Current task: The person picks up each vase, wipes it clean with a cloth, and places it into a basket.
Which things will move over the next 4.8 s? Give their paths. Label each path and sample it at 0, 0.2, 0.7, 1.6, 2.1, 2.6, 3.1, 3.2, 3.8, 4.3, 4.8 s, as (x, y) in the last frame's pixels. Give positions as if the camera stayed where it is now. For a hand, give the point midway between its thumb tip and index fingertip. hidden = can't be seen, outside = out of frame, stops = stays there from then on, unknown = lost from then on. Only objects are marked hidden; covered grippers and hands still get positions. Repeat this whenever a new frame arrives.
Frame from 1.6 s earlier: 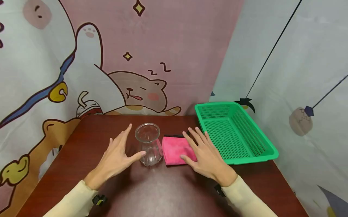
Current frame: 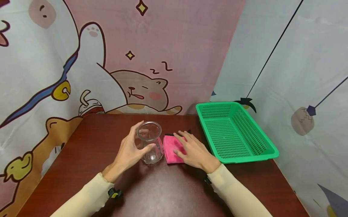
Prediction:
pink cleaning cloth: (175, 149) (175, 149) (175, 149) (175, 148) (175, 148) (173, 148) (174, 145) (173, 144) (173, 142) (167, 146) (165, 146)
right hand: (178, 143) (177, 144) (176, 148) (175, 148) (178, 147) (179, 147) (180, 142) (180, 142) (177, 135) (171, 136) (167, 135)

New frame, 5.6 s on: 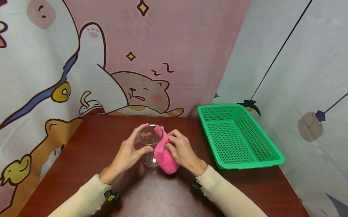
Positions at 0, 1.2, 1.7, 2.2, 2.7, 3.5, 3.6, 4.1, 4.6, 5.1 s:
pink cleaning cloth: (166, 153) (171, 163) (172, 165) (172, 165) (172, 165) (170, 162) (170, 161) (168, 158) (166, 152) (166, 151)
right hand: (167, 142) (172, 156) (173, 160) (173, 159) (171, 156) (169, 150) (169, 150) (168, 145) (169, 139) (168, 138)

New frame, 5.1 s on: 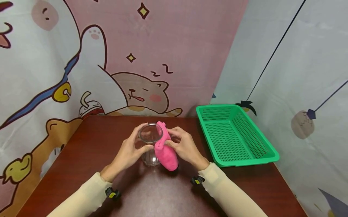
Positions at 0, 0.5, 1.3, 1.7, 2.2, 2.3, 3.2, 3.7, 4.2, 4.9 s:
pink cleaning cloth: (165, 149) (165, 149) (164, 151) (166, 153) (167, 155) (168, 155) (170, 160) stops
right hand: (167, 136) (167, 136) (166, 141) (166, 143) (167, 146) (167, 147) (169, 155) (169, 154) (170, 153) (169, 150)

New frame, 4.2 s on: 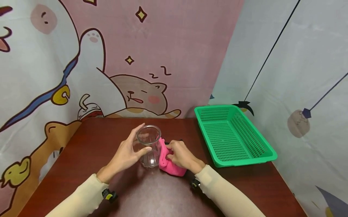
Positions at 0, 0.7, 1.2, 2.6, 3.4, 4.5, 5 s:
pink cleaning cloth: (169, 161) (170, 160) (168, 157) (167, 153) (166, 149) stops
right hand: (169, 154) (168, 150) (168, 148) (167, 145) (169, 141) (169, 140) (168, 143)

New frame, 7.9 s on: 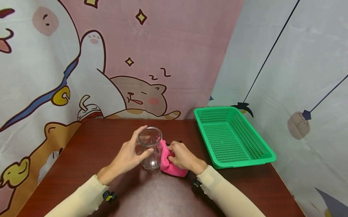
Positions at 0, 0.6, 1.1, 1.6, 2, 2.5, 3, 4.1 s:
pink cleaning cloth: (171, 162) (170, 161) (169, 158) (167, 153) (166, 149) (165, 147) (165, 148) (168, 159)
right hand: (171, 157) (169, 153) (168, 149) (167, 145) (167, 141) (168, 139) (167, 138) (168, 154)

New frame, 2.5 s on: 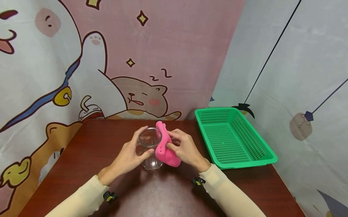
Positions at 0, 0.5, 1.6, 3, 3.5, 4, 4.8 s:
pink cleaning cloth: (166, 148) (165, 148) (169, 159) (171, 163) (171, 163) (170, 161) (166, 154)
right hand: (168, 139) (167, 138) (168, 155) (173, 160) (170, 158) (169, 153) (166, 145)

